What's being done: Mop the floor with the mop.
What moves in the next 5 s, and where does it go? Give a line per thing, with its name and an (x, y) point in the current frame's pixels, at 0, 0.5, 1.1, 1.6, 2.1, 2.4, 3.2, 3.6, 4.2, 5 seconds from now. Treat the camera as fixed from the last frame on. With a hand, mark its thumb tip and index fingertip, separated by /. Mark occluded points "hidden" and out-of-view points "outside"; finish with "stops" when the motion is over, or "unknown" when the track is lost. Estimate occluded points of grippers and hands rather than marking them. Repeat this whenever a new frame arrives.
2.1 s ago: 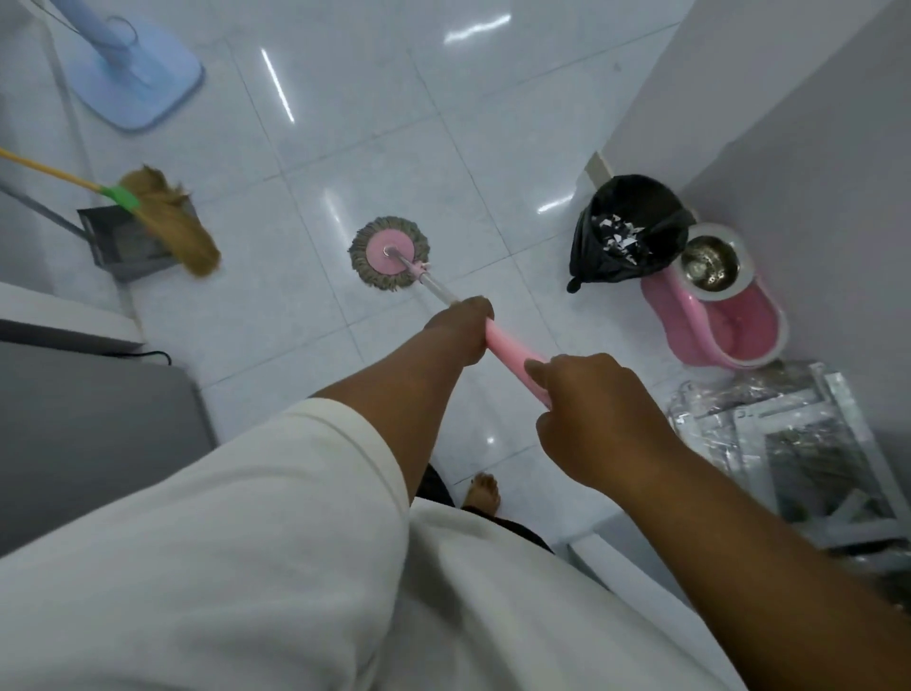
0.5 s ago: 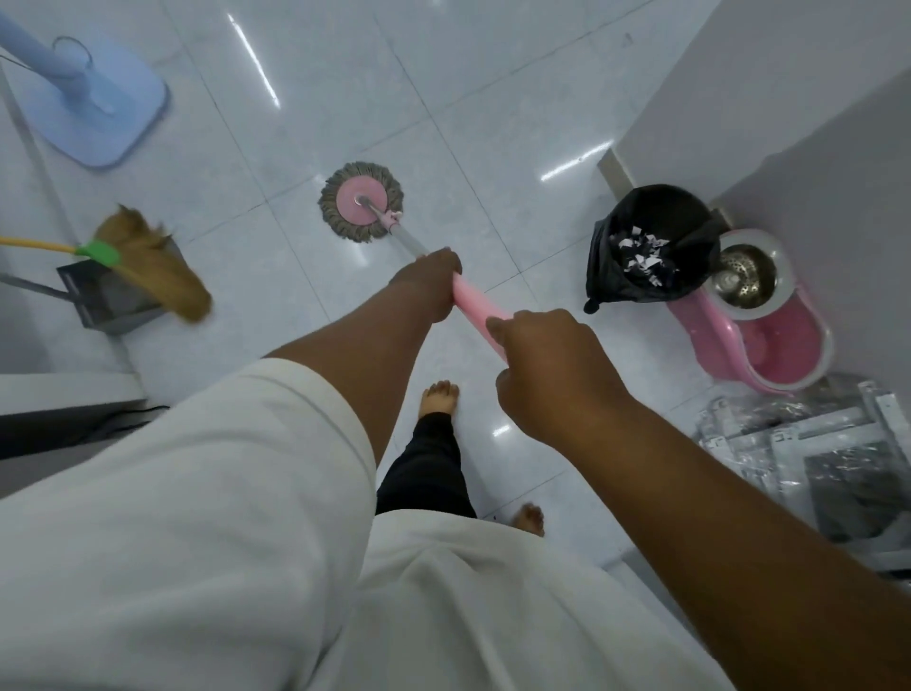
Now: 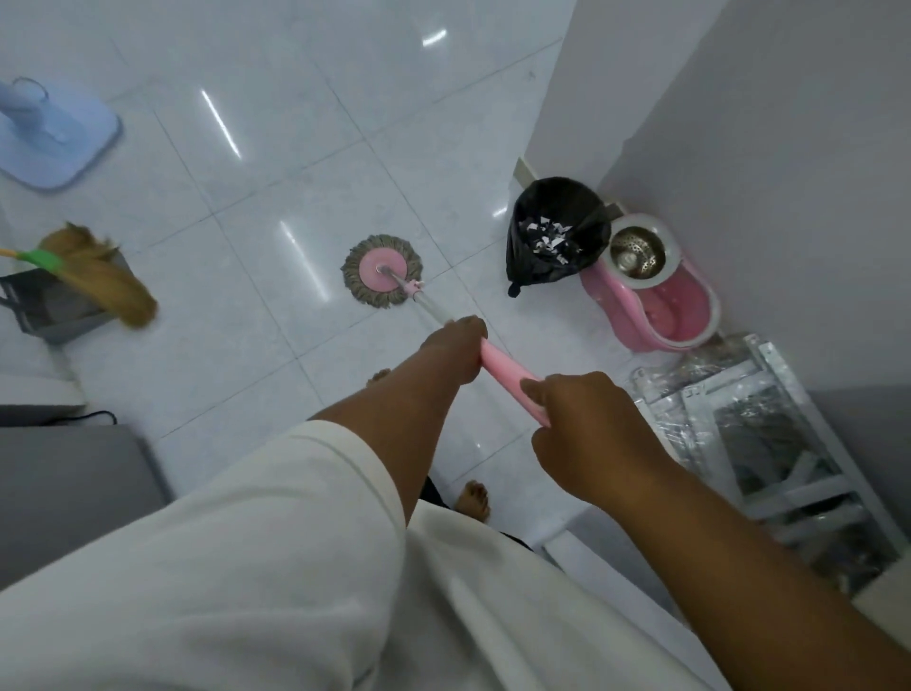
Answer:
pink spin mop: (434, 308) (431, 281) (367, 121) (404, 158) (495, 286) (488, 271) (395, 73) (408, 121) (432, 280) (441, 88)
left hand: (470, 358)/(478, 338) (458, 330)/(468, 310) (391, 188)/(403, 174) (430, 219)/(440, 208) (520, 341)/(525, 326) (515, 321)/(521, 306) (401, 139)/(415, 130) (423, 193)/(436, 181) (445, 334)/(456, 325) (450, 158)/(463, 154)
right hand: (542, 422)/(529, 394) (508, 374)/(505, 341) (424, 170)/(419, 155) (482, 216)/(470, 196) (592, 397)/(585, 363) (581, 368)/(576, 336) (420, 124)/(423, 118) (445, 186)/(441, 172) (420, 435)/(436, 378) (446, 158)/(459, 127)

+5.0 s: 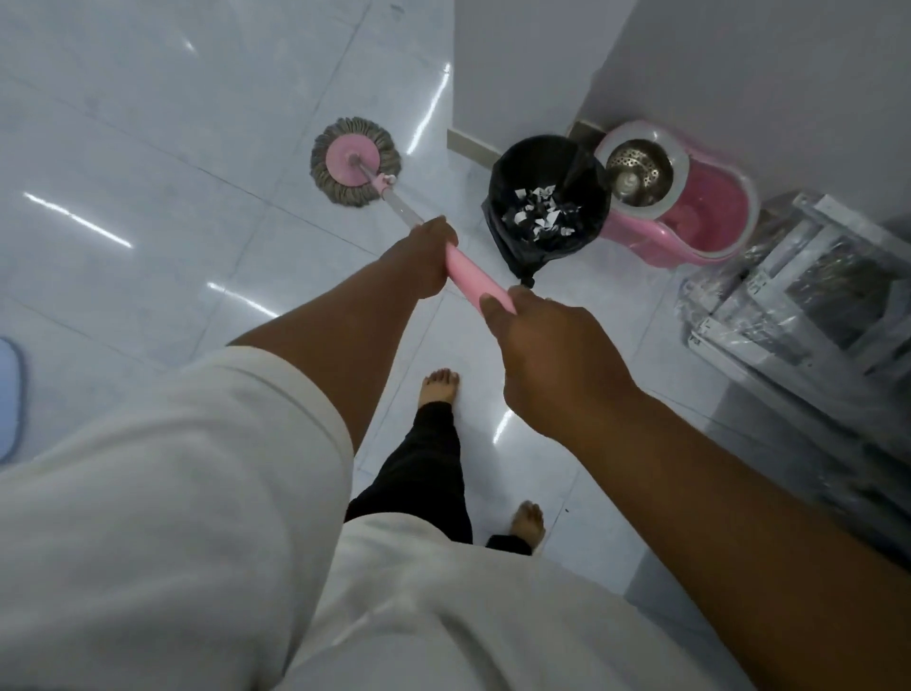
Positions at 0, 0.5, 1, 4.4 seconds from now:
pink spin mop: (406, 212) (377, 200) (465, 467) (297, 446)
left hand: (443, 261)/(451, 243) (411, 253)/(421, 232) (493, 477)/(500, 452) unknown
right hand: (507, 352)/(491, 292) (464, 340)/(445, 286) outside/(551, 669) (280, 629)/(300, 576)

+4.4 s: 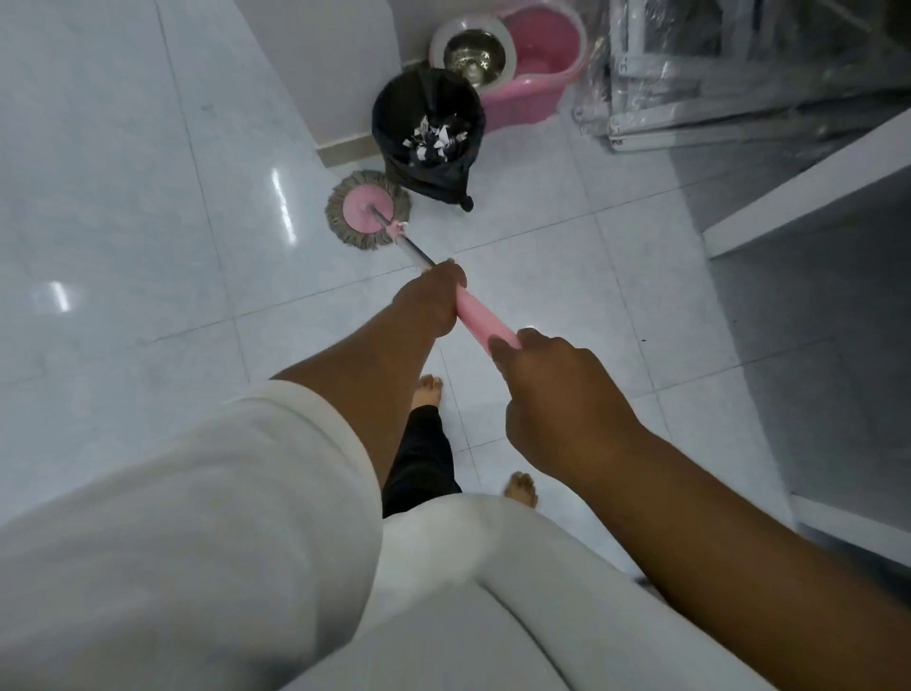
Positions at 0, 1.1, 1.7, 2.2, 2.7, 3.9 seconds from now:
pink spin mop: (420, 255) (634, 210) (647, 257) (701, 345) (693, 187) (612, 388)
right hand: (517, 386)/(498, 354) (689, 376)/(679, 329) (735, 428)/(731, 379) (800, 545)/(779, 505) (740, 312)/(747, 282) (783, 590)/(750, 549)

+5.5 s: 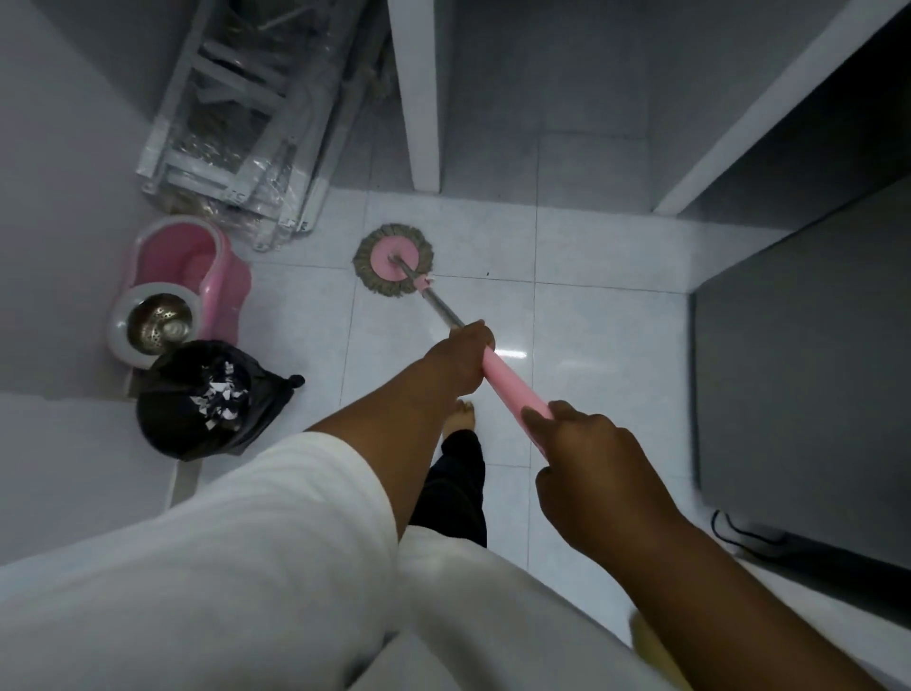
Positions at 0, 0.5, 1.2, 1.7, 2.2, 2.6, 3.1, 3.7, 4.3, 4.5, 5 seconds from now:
pink spin mop: (446, 312) (424, 378) (318, 242) (324, 494) outside (263, 524) (217, 460) outside outside (290, 619) (343, 476)
left hand: (475, 365)/(487, 345) (451, 426)/(471, 400) unknown
right hand: (540, 449)/(519, 403) (497, 568)/(475, 512) (361, 363)/(368, 328) outside/(339, 680) outside outside (177, 687)/(208, 611) outside outside outside outside/(340, 633)

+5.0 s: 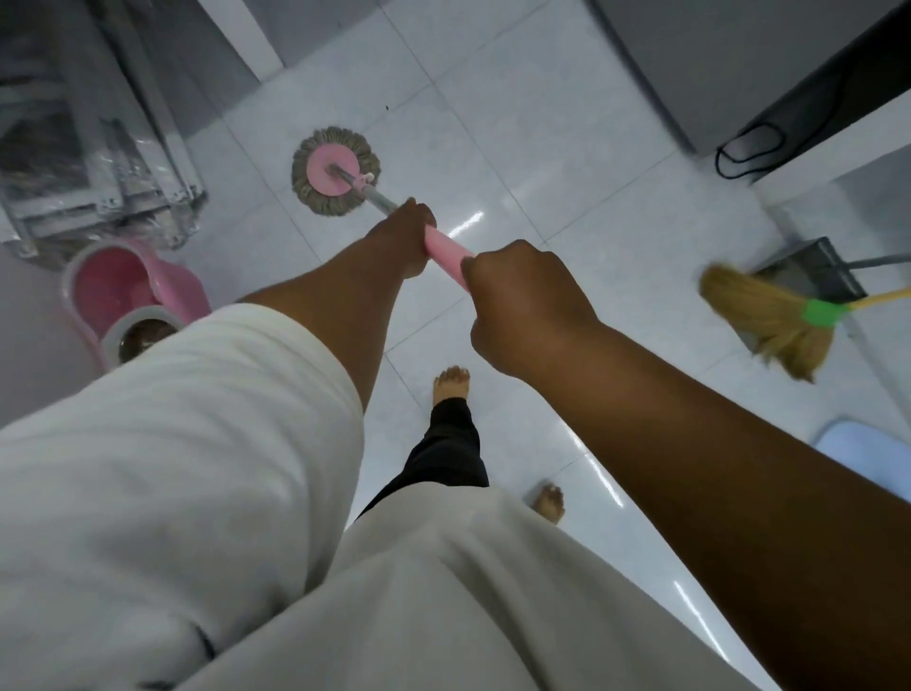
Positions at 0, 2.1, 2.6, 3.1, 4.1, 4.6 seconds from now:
pink spin mop: (384, 204) (463, 49) (652, 257) (712, 308) outside (753, 154)
left hand: (422, 247)/(428, 224) (492, 112)/(495, 98) (648, 301)/(650, 285) (691, 346)/(699, 329) (574, 58)/(563, 50) (718, 231)/(725, 217)
right hand: (500, 309)/(475, 268) (583, 120)/(556, 83) (850, 407)/(797, 342) outside/(881, 452) (700, 30)/(687, 1) outside

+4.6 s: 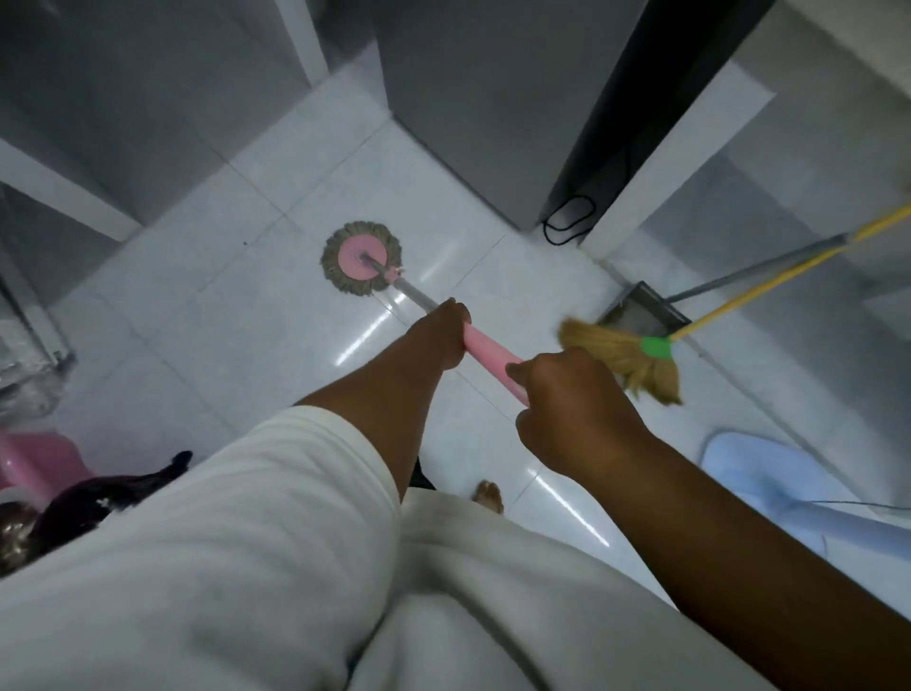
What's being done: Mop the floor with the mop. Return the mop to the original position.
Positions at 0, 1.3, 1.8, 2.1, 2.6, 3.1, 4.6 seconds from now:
pink spin mop: (420, 298) (353, 116) (361, 121) (399, 199) (439, 203) outside outside
left hand: (455, 341)/(463, 326) (384, 187)/(394, 175) (396, 190)/(403, 181) (443, 259)/(445, 249) (454, 233)/(450, 217) (381, 63)/(374, 66) outside
right hand: (531, 402)/(500, 346) (402, 164)/(405, 160) (417, 172)/(409, 128) (495, 269)/(470, 240) (445, 173)/(439, 159) outside outside

